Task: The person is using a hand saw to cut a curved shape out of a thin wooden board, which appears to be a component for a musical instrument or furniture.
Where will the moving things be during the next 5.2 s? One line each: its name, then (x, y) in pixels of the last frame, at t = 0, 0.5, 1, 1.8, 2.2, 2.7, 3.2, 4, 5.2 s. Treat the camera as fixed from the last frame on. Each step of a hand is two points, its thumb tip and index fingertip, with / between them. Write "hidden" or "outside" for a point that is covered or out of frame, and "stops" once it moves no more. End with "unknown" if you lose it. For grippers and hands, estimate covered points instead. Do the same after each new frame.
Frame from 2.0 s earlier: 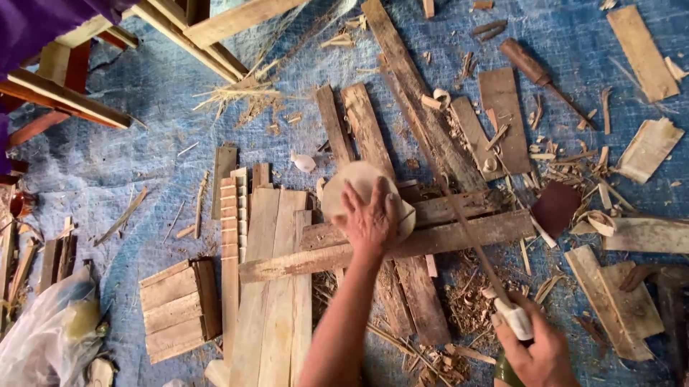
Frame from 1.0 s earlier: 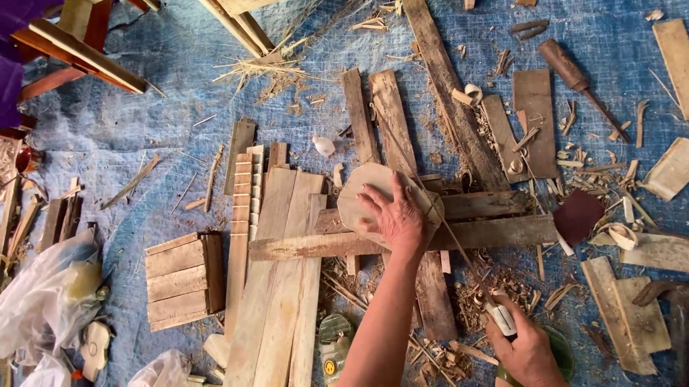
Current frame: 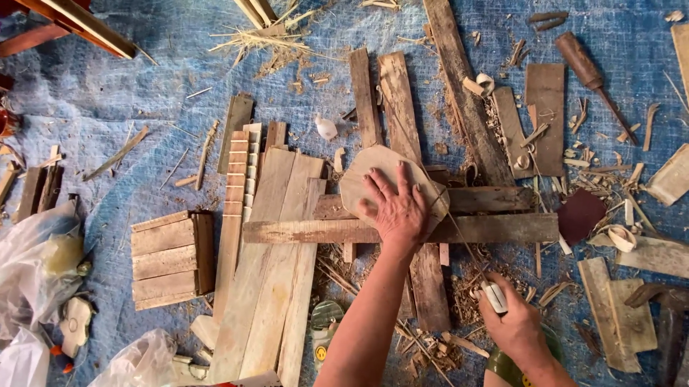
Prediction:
hand saw with white handle: (450, 217) (446, 210) (447, 212) (438, 196) (443, 195) (473, 241) (484, 274) (493, 286) (469, 234)
right hand: (483, 298)/(491, 276) (476, 287)/(486, 262) (480, 293)/(487, 269) (470, 275)/(481, 250) (469, 277)/(480, 257) (501, 335)/(515, 306) (516, 368)/(526, 343) (524, 372)/(518, 348) (499, 321)/(510, 295)

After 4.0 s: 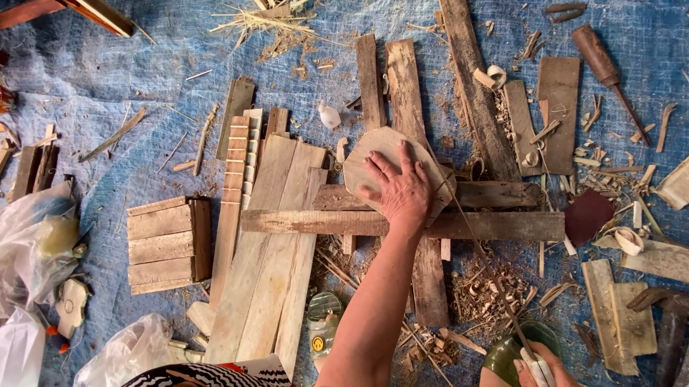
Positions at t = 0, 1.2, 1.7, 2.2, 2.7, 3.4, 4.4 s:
hand saw with white handle: (492, 279) (474, 228) (458, 195) (456, 194) (479, 229) (483, 237) (462, 192)
left hand: (419, 165)/(400, 142) (424, 163)/(407, 142) (422, 161)/(405, 140) (420, 156)/(402, 137) (421, 152)/(404, 133) (440, 230)/(428, 161) (438, 223)/(430, 162)
right hand: (519, 364)/(514, 340) (500, 316)/(512, 291) (477, 274)/(489, 252) (477, 277)/(492, 252) (504, 323)/(516, 297) (503, 328)/(518, 304) (481, 278)/(495, 256)

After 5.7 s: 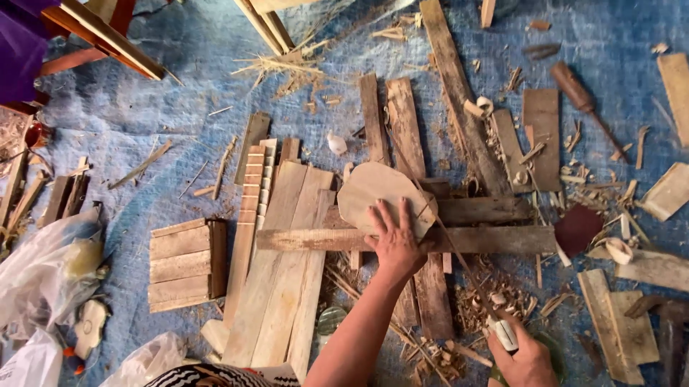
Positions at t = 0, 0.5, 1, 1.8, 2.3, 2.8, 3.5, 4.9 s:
hand saw with white handle: (459, 254) (461, 258) (464, 262) (455, 246) (453, 243) (437, 217) (434, 209) (433, 206)
left hand: (435, 243)/(402, 198) (437, 246)/(404, 189) (441, 232)/(401, 190) (440, 230)/(403, 188) (434, 224)/(400, 187) (434, 227)/(402, 186) (435, 227)/(404, 187) (431, 232)/(405, 187)
right hand: (492, 342)/(499, 316) (497, 347)/(502, 319) (498, 349)/(507, 325) (495, 331)/(502, 302) (489, 327)/(496, 300) (470, 293)/(476, 269) (466, 281)/(475, 260) (460, 276)/(467, 256)

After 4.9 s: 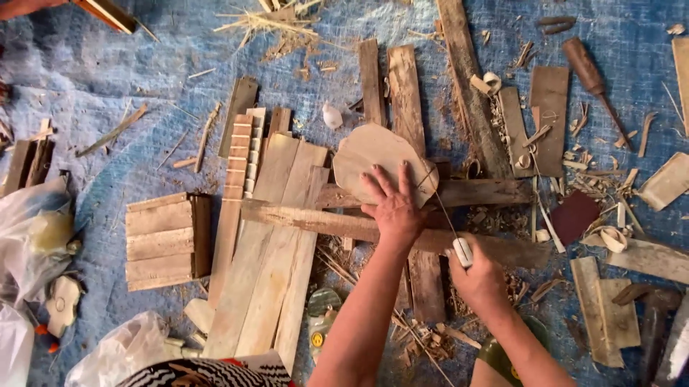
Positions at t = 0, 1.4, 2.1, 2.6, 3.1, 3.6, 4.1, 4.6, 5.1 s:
hand saw with white handle: (431, 183) (435, 170) (473, 239) (484, 254) (485, 258) (477, 240) (481, 248) (467, 216) (455, 192)
rounded thin wooden board: (384, 168) (396, 170) (398, 167) stops
left hand: (427, 209)/(403, 163) (429, 211)/(413, 168) (419, 206)/(418, 159) (419, 204)/(416, 156) (418, 204)/(418, 156) (425, 206)/(415, 158) (418, 209)/(415, 158) (419, 205)/(419, 159) (414, 207)/(423, 161)
right hand: (455, 254)/(462, 234) (444, 242)/(461, 226) (495, 334)/(509, 306) (510, 347)/(525, 325) (509, 351)/(526, 330) (502, 335)/(516, 310) (505, 340)/(517, 314) (495, 304)/(507, 275) (476, 276)/(489, 255)

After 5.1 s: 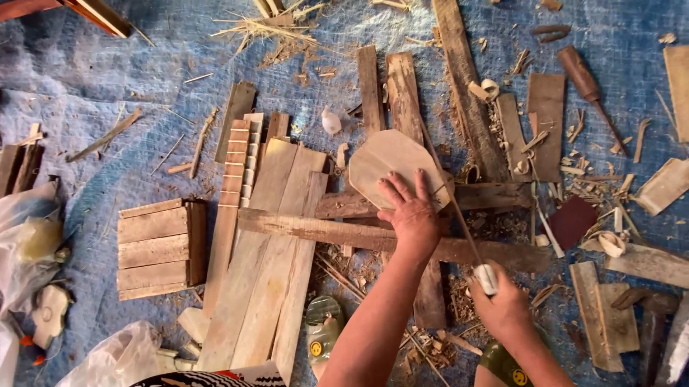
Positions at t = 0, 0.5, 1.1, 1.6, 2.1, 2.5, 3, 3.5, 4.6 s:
hand saw with white handle: (452, 201) (452, 213) (450, 220) (445, 209) (448, 207) (431, 190) (430, 183) (429, 183) (424, 187)
rounded thin wooden board: (399, 175) (397, 173) (391, 174) stops
long narrow plank with one pale end: (393, 240) (393, 240) (393, 240) (393, 240) (393, 240) (393, 240) (399, 234) (399, 230) (399, 220)
left hand: (412, 216)/(421, 169) (411, 211)/(415, 168) (412, 215)/(408, 167) (419, 214)/(404, 167) (411, 208)/(405, 164) (412, 215)/(400, 171) (355, 240)/(349, 243) (400, 232)/(403, 240) (374, 237)/(370, 247)
right hand: (474, 285)/(486, 264) (475, 296)/(487, 272) (467, 306)/(478, 280) (468, 294)/(479, 267) (473, 293)/(487, 265) (452, 266)/(463, 249) (453, 262)/(464, 244) (456, 260)/(465, 242) (454, 264)/(460, 243)

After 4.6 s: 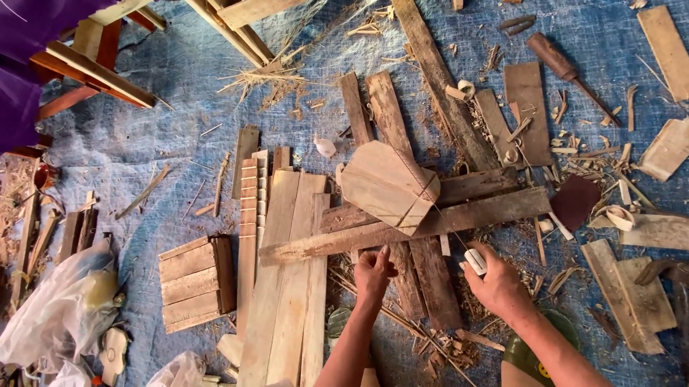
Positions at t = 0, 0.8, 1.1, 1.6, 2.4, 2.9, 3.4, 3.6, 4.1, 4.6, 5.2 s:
hand saw with white handle: (428, 196) (454, 202) (465, 225) (465, 239) (450, 215) (445, 202) (447, 206) (441, 197) (434, 181) (438, 187) (439, 188)
left hand: (387, 250)/(385, 260) (407, 238)/(395, 245) (443, 235)/(399, 171) (445, 230)/(406, 168) (443, 231)/(406, 169) (446, 230)/(411, 168) stops
right hand: (469, 267)/(472, 246) (483, 286)/(488, 263) (496, 310)/(504, 282) (498, 328)/(507, 298) (480, 296)/(486, 271) (471, 277)/(479, 256) (471, 281)/(476, 258) (464, 267)/(474, 246) (455, 250)/(472, 234) (462, 263)/(471, 242) (466, 263)/(476, 242)

